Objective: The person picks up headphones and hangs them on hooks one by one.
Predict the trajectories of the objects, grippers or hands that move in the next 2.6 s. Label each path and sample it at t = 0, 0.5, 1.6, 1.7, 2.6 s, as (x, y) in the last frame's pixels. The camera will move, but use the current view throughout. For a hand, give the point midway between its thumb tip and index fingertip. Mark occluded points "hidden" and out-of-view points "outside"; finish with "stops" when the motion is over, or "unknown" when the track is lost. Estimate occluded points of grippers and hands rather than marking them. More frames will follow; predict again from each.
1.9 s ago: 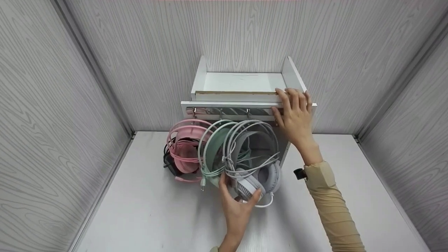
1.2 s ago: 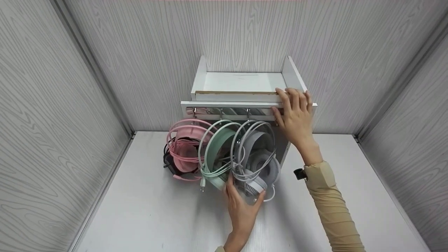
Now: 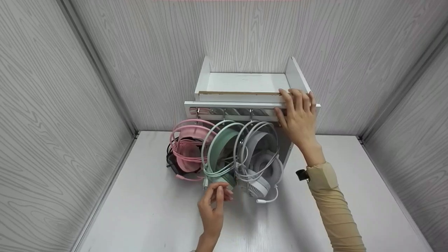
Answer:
left hand: (221, 183) (196, 175) (162, 162) (163, 162) (167, 159)

